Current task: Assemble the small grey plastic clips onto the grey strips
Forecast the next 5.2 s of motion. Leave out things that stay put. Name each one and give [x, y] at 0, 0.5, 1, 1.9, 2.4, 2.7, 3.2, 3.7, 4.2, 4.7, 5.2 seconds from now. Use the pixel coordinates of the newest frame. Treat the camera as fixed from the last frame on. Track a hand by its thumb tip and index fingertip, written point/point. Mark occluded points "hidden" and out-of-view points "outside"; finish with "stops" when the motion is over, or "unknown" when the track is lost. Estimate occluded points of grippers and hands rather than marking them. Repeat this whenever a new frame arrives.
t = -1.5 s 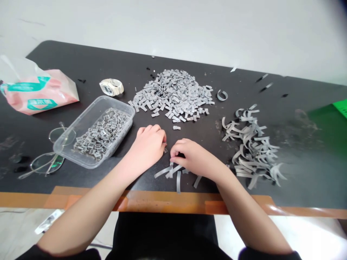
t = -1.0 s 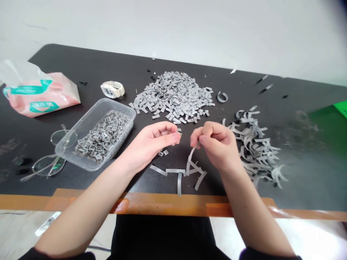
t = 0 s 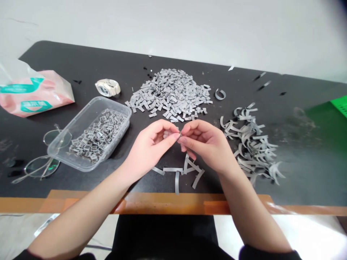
grey strip: [189, 150] [184, 139] [181, 137] [181, 140] [180, 141] [180, 140] [175, 141] [177, 134] [175, 138] [175, 137] [178, 134]
small grey plastic clip: [179, 135] [182, 137] [183, 137] [187, 141] [185, 142] [183, 140] [181, 140] [181, 135] [180, 139] [177, 137] [173, 133]
left hand: [181, 134]/[179, 135] [181, 140]/[185, 138] [182, 141]/[183, 141] [188, 143]/[187, 140] [185, 143]/[187, 142] [182, 143]/[186, 141] [185, 143]/[185, 142] [181, 140]/[186, 135] [181, 143]/[183, 140] [178, 139]/[179, 138] [177, 138]/[177, 134]
right hand: [176, 143]/[183, 135] [180, 142]/[187, 138] [183, 143]/[189, 137] [188, 142]/[189, 143] [184, 150]/[191, 146] [182, 147]/[188, 144] [178, 137]/[185, 135] [181, 139]/[177, 142] [184, 139]/[184, 147] [184, 138]/[186, 147] [191, 137]/[190, 135]

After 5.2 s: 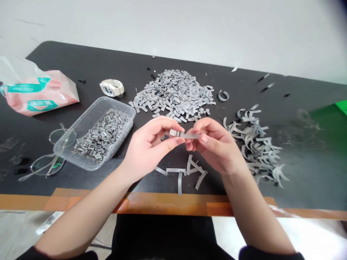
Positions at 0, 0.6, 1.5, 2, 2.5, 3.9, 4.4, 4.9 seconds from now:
grey strip: [184, 135] [186, 141] [186, 133] [185, 135] [185, 134] [188, 141] [187, 136] [185, 134]
small grey plastic clip: [178, 134] [188, 142] [187, 133] [185, 135] [185, 134] [188, 141] [187, 136] [186, 134]
left hand: [182, 139]/[183, 135] [186, 144]/[190, 141] [183, 135]/[186, 125] [182, 137]/[185, 133] [182, 138]/[186, 132] [186, 141]/[186, 141] [183, 138]/[184, 138] [181, 136]/[184, 134]
right hand: [196, 138]/[195, 136] [190, 143]/[195, 144] [188, 138]/[190, 130] [186, 135]/[187, 132] [186, 135]/[188, 131] [186, 134]/[187, 136] [188, 135]/[188, 130] [185, 136]/[190, 131]

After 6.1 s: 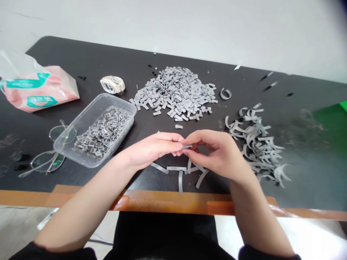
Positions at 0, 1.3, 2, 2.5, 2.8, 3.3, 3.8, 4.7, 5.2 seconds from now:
grey strip: [187, 147] [186, 133] [185, 134] [185, 136] [184, 135] [183, 138] [183, 136] [187, 125] [187, 125]
small grey plastic clip: [185, 147] [185, 133] [185, 134] [185, 136] [184, 135] [183, 138] [183, 136] [187, 125] [187, 125]
grey strip: [199, 167] [199, 167] [199, 167] [199, 167] [199, 167] [199, 167] [199, 167] [199, 167] [184, 159]
left hand: [185, 149]/[183, 151] [184, 131]/[182, 140] [182, 136]/[179, 143] [183, 138]/[179, 144] [183, 137]/[180, 142] [181, 138]/[171, 144] [180, 137]/[174, 144] [168, 151]/[166, 146] [167, 154]/[165, 155]
right hand: [184, 154]/[182, 148] [186, 138]/[183, 134] [187, 138]/[187, 134] [186, 139]/[184, 138] [185, 138]/[184, 137] [182, 141]/[178, 139] [183, 140]/[180, 133] [187, 137]/[187, 137] [190, 152]/[192, 156]

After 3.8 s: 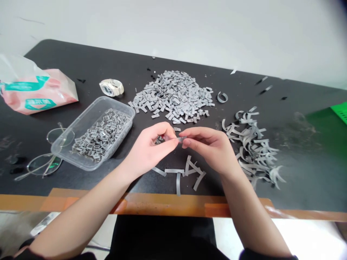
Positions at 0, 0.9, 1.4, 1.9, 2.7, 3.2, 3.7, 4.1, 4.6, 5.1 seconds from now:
grey strip: [181, 139] [185, 128] stops
small grey plastic clip: [181, 139] [185, 128] stops
grey strip: [188, 165] [188, 165] [185, 164] [187, 150] [184, 138] [189, 143] [186, 143] [185, 145] [182, 138] [191, 141]
small grey plastic clip: hidden hidden [169, 156] [173, 150] [182, 137] [189, 141] [185, 143] [185, 145] [183, 138] [186, 140]
grey strip: [195, 167] [195, 167] [182, 162] [185, 153] stops
left hand: [178, 140]/[172, 147] [167, 153]/[165, 149] [166, 156]/[163, 157] [171, 155]/[168, 156] [182, 139]/[183, 137] [186, 145]/[192, 141] [183, 145]/[184, 145] [184, 147]/[184, 147] [180, 142]/[181, 141] [187, 146]/[186, 141]
right hand: [180, 143]/[178, 137] [185, 140]/[185, 140] [188, 155]/[189, 158] [193, 144]/[199, 148] [180, 140]/[181, 139] [189, 140]/[189, 143] [186, 144]/[188, 142] [184, 149]/[192, 142] [186, 137]/[185, 136] [195, 145]/[196, 137]

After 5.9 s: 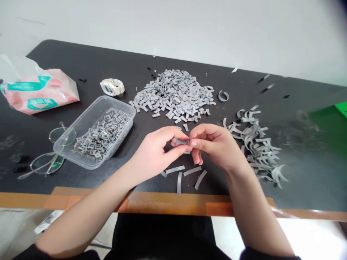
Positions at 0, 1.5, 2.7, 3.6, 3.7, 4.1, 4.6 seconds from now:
grey strip: [183, 142] [180, 138] [178, 136] [189, 143] [190, 143] [182, 133] [182, 133]
small grey plastic clip: [188, 142] [181, 138] [183, 136] [184, 139] [185, 136] [182, 133] [182, 133]
left hand: [188, 146]/[188, 144] [181, 139]/[184, 138] [183, 137]/[186, 136] [186, 135]/[185, 133] [186, 135]/[184, 131] [182, 132]/[183, 133] [180, 132]/[181, 131]
right hand: [187, 147]/[192, 143] [186, 137]/[177, 125] [187, 135]/[184, 128] [196, 146]/[192, 140] [195, 147]/[189, 138] [185, 134]/[185, 133] [184, 135]/[187, 133]

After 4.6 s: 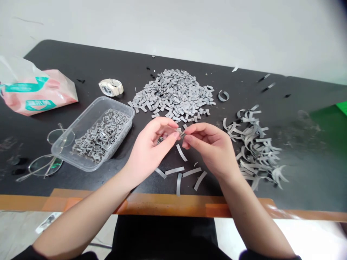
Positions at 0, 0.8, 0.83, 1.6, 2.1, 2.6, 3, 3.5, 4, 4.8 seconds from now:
grey strip: [182, 134] [184, 137] [184, 137] [189, 141] [187, 141] [188, 142] [187, 137] [186, 136] [176, 130] hidden
small grey plastic clip: [182, 134] [184, 137] [184, 137] [189, 141] [188, 141] [189, 142] [190, 136] [188, 135] [176, 130] hidden
grey strip: [181, 153] [181, 153] [181, 153] [181, 153] [181, 153] [181, 153] [181, 153] [181, 153] [181, 153] [182, 134]
left hand: [179, 133]/[180, 132] [180, 139]/[184, 137] [180, 139]/[184, 136] [187, 146]/[188, 141] [188, 144]/[186, 145] [189, 145]/[188, 148] [180, 140]/[180, 143] [178, 138]/[178, 143] [155, 130]/[159, 131] [175, 134]/[177, 133]
right hand: [183, 136]/[186, 134] [185, 136]/[186, 135] [184, 136]/[186, 135] [190, 140]/[193, 138] [187, 146]/[196, 140] [187, 147]/[195, 141] [186, 144]/[188, 134] [184, 141]/[185, 135] [182, 136]/[182, 128] [180, 135]/[180, 137]

